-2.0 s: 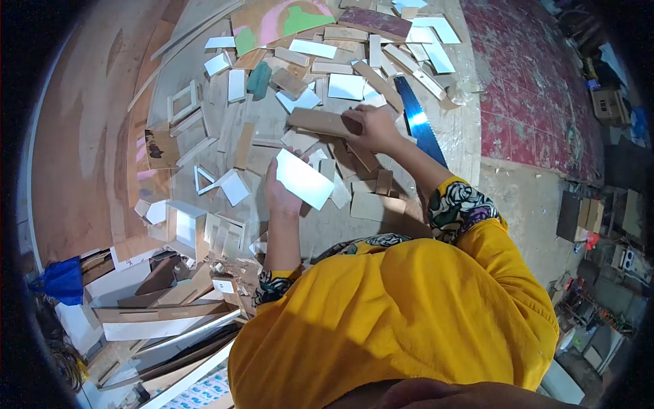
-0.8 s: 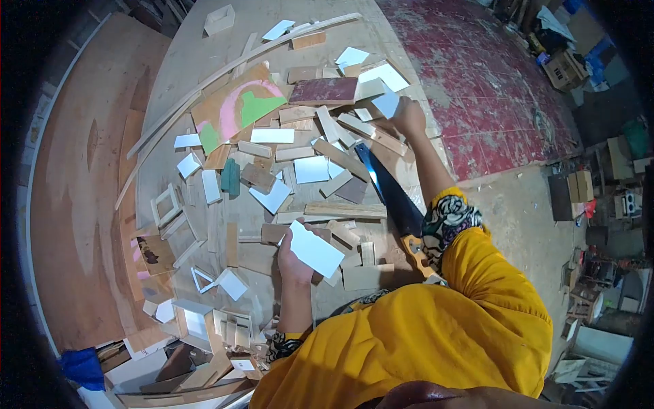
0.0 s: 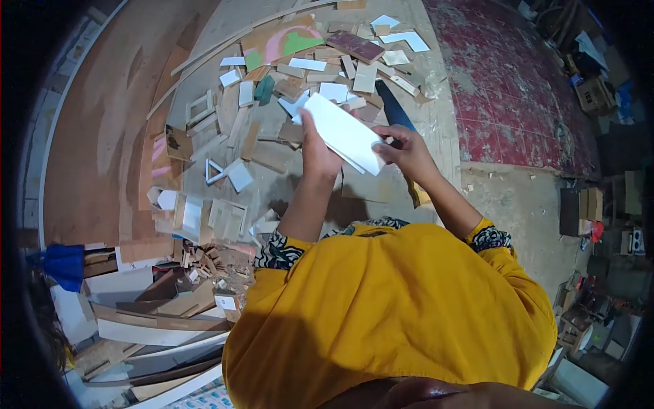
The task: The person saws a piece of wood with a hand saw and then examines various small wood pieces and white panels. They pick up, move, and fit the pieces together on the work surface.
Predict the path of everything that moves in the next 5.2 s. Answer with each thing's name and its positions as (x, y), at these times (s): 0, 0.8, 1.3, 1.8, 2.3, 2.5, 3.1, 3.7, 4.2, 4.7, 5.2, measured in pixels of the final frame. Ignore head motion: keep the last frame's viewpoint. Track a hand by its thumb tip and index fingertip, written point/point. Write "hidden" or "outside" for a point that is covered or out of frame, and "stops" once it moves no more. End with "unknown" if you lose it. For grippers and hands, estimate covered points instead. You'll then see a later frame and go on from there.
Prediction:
short white-faced plywood panel with a jagged edge: (337, 149) hidden hidden (394, 168) (394, 162) (388, 163) (403, 174) (389, 166) (388, 168) (385, 180) (381, 178)
long white-faced plywood panel: (345, 133) (362, 188) (372, 198) (443, 202) (450, 190) (456, 185) (459, 192) (444, 174) (433, 182) (416, 186) (417, 181)
left hand: (297, 111)/(328, 98) (286, 132)/(341, 112) (291, 147)/(355, 114) (388, 176)/(397, 136) (391, 182)/(388, 134) (345, 164)/(322, 126) (357, 191)/(366, 172) (357, 170)/(341, 143) (394, 189)/(387, 150) (384, 195)/(385, 160) (391, 203)/(380, 154)
right hand: (376, 147)/(372, 132) (390, 204)/(381, 178) (392, 211)/(387, 185) (425, 196)/(413, 179) (416, 171)/(411, 171) (438, 158)/(429, 163) (446, 161)/(436, 161) (424, 171)/(426, 168) (406, 179)/(406, 172) (401, 160)/(398, 156) (399, 176)/(396, 162)

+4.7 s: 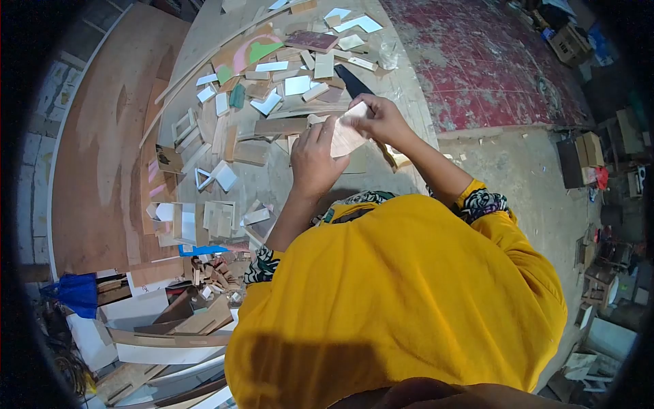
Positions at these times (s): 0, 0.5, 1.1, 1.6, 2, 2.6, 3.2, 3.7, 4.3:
short white-faced plywood panel with a jagged edge: (340, 138) (337, 138) (337, 134) (334, 136) (335, 137) (334, 122) (338, 129) (311, 171) (330, 193)
long white-faced plywood panel: (353, 123) (354, 120) (359, 115) (338, 109) (339, 108) (352, 99) (353, 113) (322, 155) (344, 184)
hand saw with a yellow handle: (360, 90) (360, 90) (360, 90) (360, 90) (360, 90) (360, 90) (360, 90) (376, 113) (417, 137)
left hand: (344, 153)/(333, 117) (353, 160)/(330, 116) (343, 161)/(322, 119) (323, 132)/(341, 130) (329, 136)/(341, 124) (342, 145)/(313, 113) (349, 146)/(329, 112) (322, 182)/(305, 158) (337, 207)/(327, 180)
right hand: (350, 115)/(349, 114) (354, 131)/(350, 121) (360, 120)/(359, 112) (357, 120)/(348, 102) (365, 103)/(365, 82) (358, 117)/(362, 117) (366, 119)/(365, 120) (397, 158)/(396, 150) (440, 172)/(441, 167)

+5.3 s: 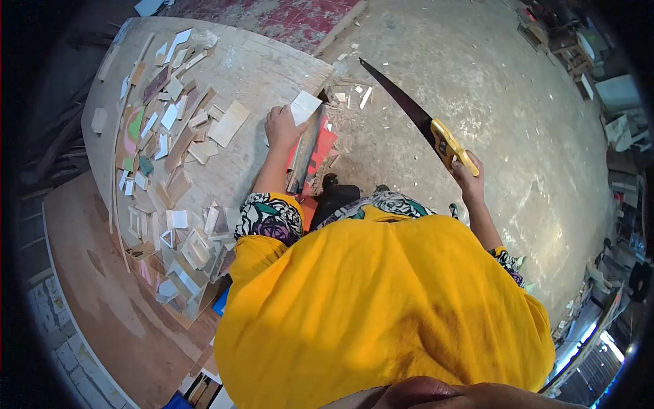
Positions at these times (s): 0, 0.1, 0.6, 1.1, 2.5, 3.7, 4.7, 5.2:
short white-faced plywood panel with a jagged edge: (293, 117) (295, 118) (279, 100) (271, 113) (268, 117) (266, 117) (267, 122) (271, 100)
long white-faced plywood panel: (302, 107) (304, 109) (288, 92) (286, 96) (280, 102) (281, 99) (280, 107) (287, 90)
hand saw with a yellow handle: (421, 119) (424, 124) (418, 127) (351, 117) (324, 111) (241, 60) stops
left hand: (304, 125)/(288, 109) (306, 126)/(289, 111) (287, 109)/(273, 97) (291, 106)/(273, 91) (289, 105)/(272, 93) (291, 107)/(271, 93) (261, 137)/(252, 137) (252, 108)/(250, 105)
right hand: (454, 163)/(457, 166) (458, 171)/(460, 174) (448, 179)/(450, 182) (392, 159)/(399, 162) (372, 144)/(375, 146) (285, 75)/(272, 71) (295, 107)/(279, 96) (303, 102)/(281, 84)

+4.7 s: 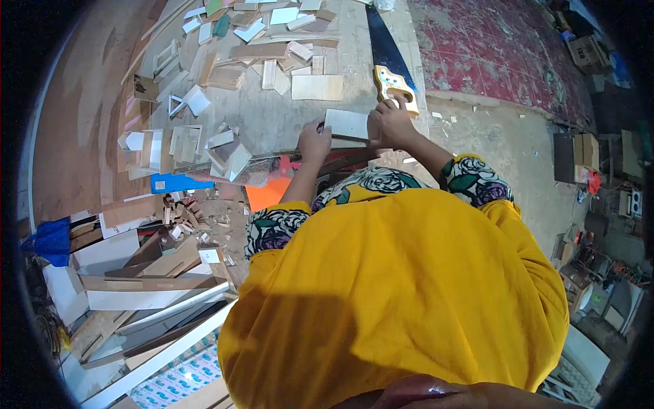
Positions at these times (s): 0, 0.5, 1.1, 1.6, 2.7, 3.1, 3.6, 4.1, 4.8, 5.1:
short white-faced plywood panel with a jagged edge: (344, 124) (369, 121) (372, 121) (374, 123) (367, 116) (365, 116) stops
long white-faced plywood panel: (366, 126) (388, 130) (390, 131) (390, 132) (381, 124) stops
left hand: (327, 128)/(322, 118) (352, 116)/(353, 107) (357, 116)/(358, 112) (363, 118)/(362, 103) (358, 110)/(357, 96) (355, 109)/(356, 96) (350, 109)/(352, 96) stops
right hand: (375, 140)/(375, 118) (384, 147)/(388, 115) (385, 146)/(388, 116) (385, 147)/(388, 114) (378, 141)/(375, 107) (378, 141)/(375, 108) (376, 138)/(371, 106) stops

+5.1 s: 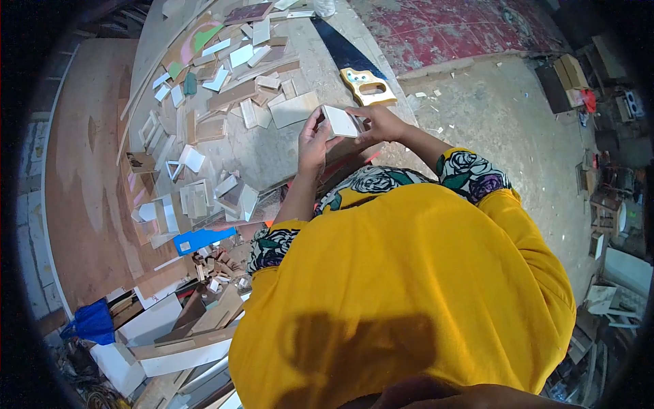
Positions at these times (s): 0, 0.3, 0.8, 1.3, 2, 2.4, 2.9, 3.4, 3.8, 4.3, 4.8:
long white-faced plywood panel: (359, 125) (359, 125) (360, 124) (359, 125) (358, 124) (359, 124) (356, 126) (360, 124) (365, 112) (375, 101) (385, 101)
left hand: (327, 119)/(324, 107) (331, 124)/(326, 108) (333, 126)/(325, 108) (329, 128)/(323, 109) (332, 126)/(325, 107) (326, 120)/(323, 107) (318, 129)/(317, 115) (324, 131)/(320, 114) (314, 133)/(307, 117) (309, 130)/(301, 112) (313, 128)/(296, 101)
right hand: (359, 142)/(346, 109) (360, 143)/(346, 109) (361, 142)/(346, 108) (360, 141)/(345, 109) (361, 142)/(347, 109) (360, 141)/(346, 110) (359, 142)/(343, 113) (364, 139)/(348, 109) (371, 134)/(357, 92) (375, 114)/(375, 92) (386, 110)/(387, 96)

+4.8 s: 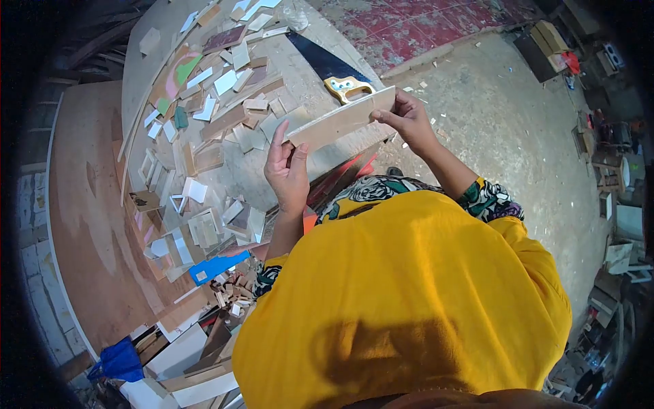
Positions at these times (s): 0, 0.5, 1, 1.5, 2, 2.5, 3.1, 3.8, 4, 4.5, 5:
short white-faced plywood panel with a jagged edge: (327, 128) (332, 125) (334, 126) (327, 152) (325, 151) (323, 153) (323, 154) (334, 149) (339, 145) stops
long white-faced plywood panel: (372, 105) (365, 114) (361, 117) (345, 144) hidden hidden hidden hidden (351, 140) (361, 134) (354, 140)
left hand: (306, 144)/(286, 121) (317, 137)/(290, 108) (323, 135)/(299, 107) (317, 156)/(306, 144) (309, 158)/(311, 151) (311, 164)/(311, 156) (309, 162)/(312, 161) (334, 158)/(328, 140) (336, 158)/(331, 139) (337, 159)/(332, 136) (337, 153)/(341, 137)
right hand: (374, 114)/(373, 100) (366, 138)/(350, 95) (362, 138)/(349, 104) (350, 155)/(335, 134) (347, 156)/(335, 134) (345, 155)/(337, 140) (348, 159)/(333, 138) (345, 151)/(333, 137) (357, 148)/(350, 133) (370, 156)/(364, 143) (356, 108)/(354, 102)

